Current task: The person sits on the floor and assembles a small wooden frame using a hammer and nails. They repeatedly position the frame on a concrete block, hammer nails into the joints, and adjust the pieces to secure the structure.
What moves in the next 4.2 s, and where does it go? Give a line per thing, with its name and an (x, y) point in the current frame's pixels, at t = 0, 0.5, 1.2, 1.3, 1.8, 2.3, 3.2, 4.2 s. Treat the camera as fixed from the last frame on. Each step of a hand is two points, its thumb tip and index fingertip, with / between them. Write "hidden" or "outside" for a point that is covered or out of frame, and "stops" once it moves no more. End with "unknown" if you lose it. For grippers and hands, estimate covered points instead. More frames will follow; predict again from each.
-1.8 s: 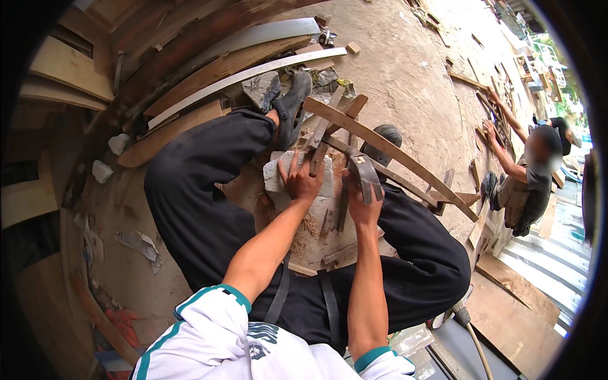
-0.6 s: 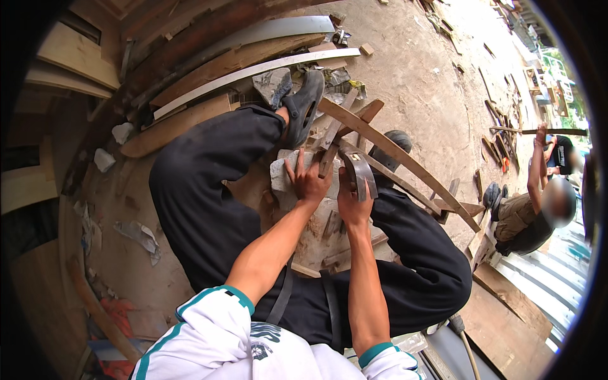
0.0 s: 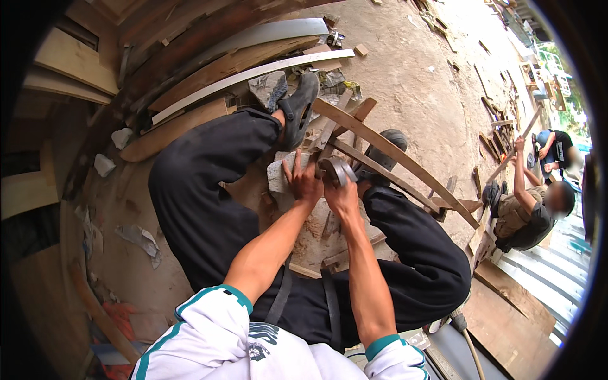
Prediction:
claw hammer: (338, 176) (339, 169) (334, 177) (341, 168) (351, 169) (339, 172) (384, 196) (404, 243)
right hand: (329, 172)/(329, 161) (328, 172)/(331, 163) (324, 175)/(326, 162) (330, 172)/(332, 162) (333, 167)/(335, 155) (327, 172)/(327, 165) (369, 196)/(375, 191) (393, 242)/(396, 239)

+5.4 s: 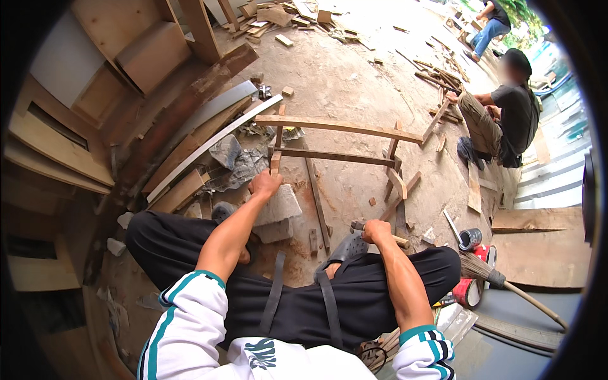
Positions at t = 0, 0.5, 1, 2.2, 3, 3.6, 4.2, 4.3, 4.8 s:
wooden frame: (335, 156) (337, 155) (335, 155) (334, 156) (322, 141) (276, 142) (303, 141) (307, 140) (303, 144)
claw hammer: (378, 233) (390, 248) (363, 245) (341, 245) stops
grey concrete block: (275, 211) (275, 211) (275, 211) (275, 211) (275, 211) (275, 211) (275, 209) (281, 208) (296, 198)
left hand: (280, 177)/(270, 173) (282, 173)/(277, 162) (281, 178)/(274, 161) (283, 160)/(272, 172) (261, 155)/(256, 158) (226, 196)/(229, 197) (254, 200)/(260, 204) (260, 198)/(261, 203) (266, 186)/(269, 194)
right hand: (367, 235)/(370, 232) (377, 246)/(387, 245) (357, 246)/(359, 242) (392, 171)/(408, 172) (380, 177)/(384, 182) (341, 179)/(342, 181) (357, 196)/(357, 199) stops

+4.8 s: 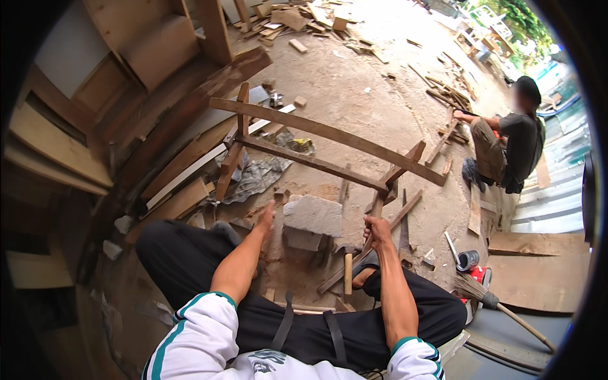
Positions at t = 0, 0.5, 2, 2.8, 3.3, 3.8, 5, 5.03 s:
wooden frame: (313, 161) (275, 166) (263, 173) (269, 170) stops
left hand: (271, 200)/(272, 207) (186, 206)/(200, 205) (190, 204)/(187, 209) (328, 231)/(325, 208) (335, 213)/(323, 212) (329, 214)/(322, 208) (327, 218)/(324, 205) (329, 218)/(325, 205)
right hand: (365, 216)/(368, 220) (335, 207)/(337, 209) (328, 208)/(330, 205) (328, 218)/(329, 213) (331, 227)/(331, 220) (355, 190)/(362, 182) (329, 203)/(335, 186) (331, 203)/(336, 185)

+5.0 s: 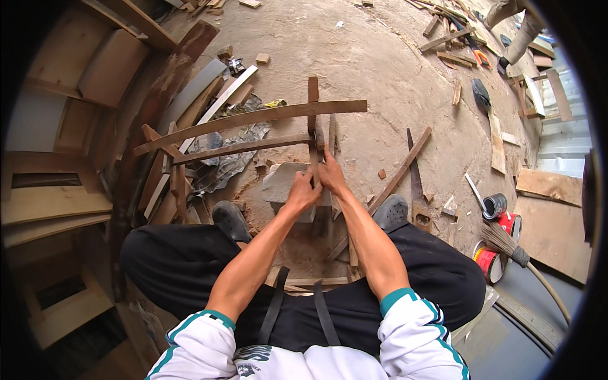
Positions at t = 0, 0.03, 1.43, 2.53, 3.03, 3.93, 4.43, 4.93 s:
wooden frame: (245, 146) (247, 146) (238, 160) (236, 157) (240, 157) stops
left hand: (321, 184)/(315, 168) (323, 183)/(317, 168) (301, 146)/(283, 133) (288, 135)/(278, 123) (288, 141)/(278, 131) (310, 202)/(310, 176) (320, 193)/(316, 169) (321, 193)/(314, 168)
right hand: (321, 165)/(326, 143) (323, 164)/(327, 142) (358, 117)/(356, 123) (318, 192)/(337, 192) (317, 193)/(328, 194) (315, 195)/(326, 194) (320, 196)/(328, 194) (322, 228)/(331, 213)

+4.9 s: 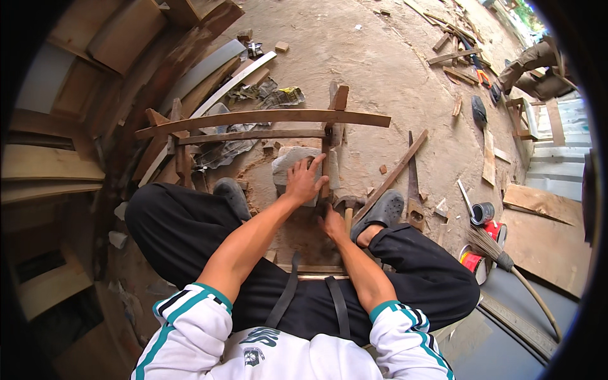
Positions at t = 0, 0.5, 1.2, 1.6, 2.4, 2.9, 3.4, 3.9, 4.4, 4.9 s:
wooden frame: (254, 135) (255, 132) (258, 122) (261, 111) stops
small dark wood piece: hidden hidden (350, 201) (359, 199) (334, 165) (293, 168) stops
left hand: (327, 179)/(322, 155) (327, 177)/(324, 152) (328, 166)/(328, 145) (332, 146)/(330, 133) (281, 130)/(277, 129) (212, 130)/(208, 129) (216, 123)/(212, 122) (214, 122)/(212, 123) stops
right hand: (320, 216)/(330, 202) (317, 218)/(323, 202) (342, 206)/(357, 192) (350, 202)/(365, 190) (327, 169)/(341, 154) (294, 180)/(302, 159) stops

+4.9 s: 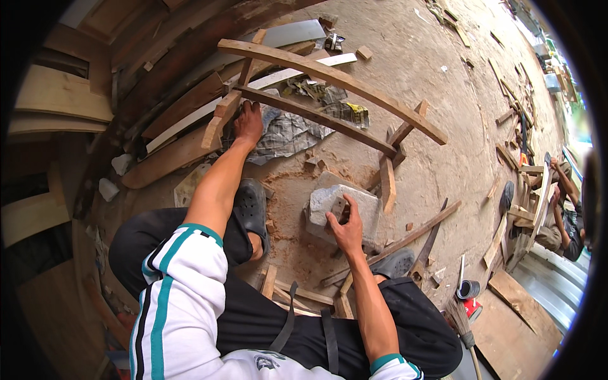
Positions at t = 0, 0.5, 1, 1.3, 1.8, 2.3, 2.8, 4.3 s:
claw hammer: (347, 282) (347, 282) (347, 282) (347, 282) (360, 273) (358, 270) (361, 268) (397, 273)
small dark wood piece: (338, 208) (339, 207) (356, 214) stops
small nail: hidden hidden (321, 197) (322, 208) (339, 201) (345, 197) (346, 198) (354, 205)
left hand: (257, 110)/(255, 107) (285, 144)/(285, 152) (323, 196)/(325, 194) (322, 207)/(328, 202) (341, 202)/(340, 203) (348, 197)/(346, 193) (346, 200)/(348, 198) (353, 209)/(354, 203)
right hand: (330, 213)/(346, 194) (334, 205)/(346, 191) (361, 207)/(368, 197) (372, 220)/(374, 214) (352, 252)/(363, 250) (350, 251)/(362, 248) (352, 245)/(351, 250) (385, 239)/(385, 242)

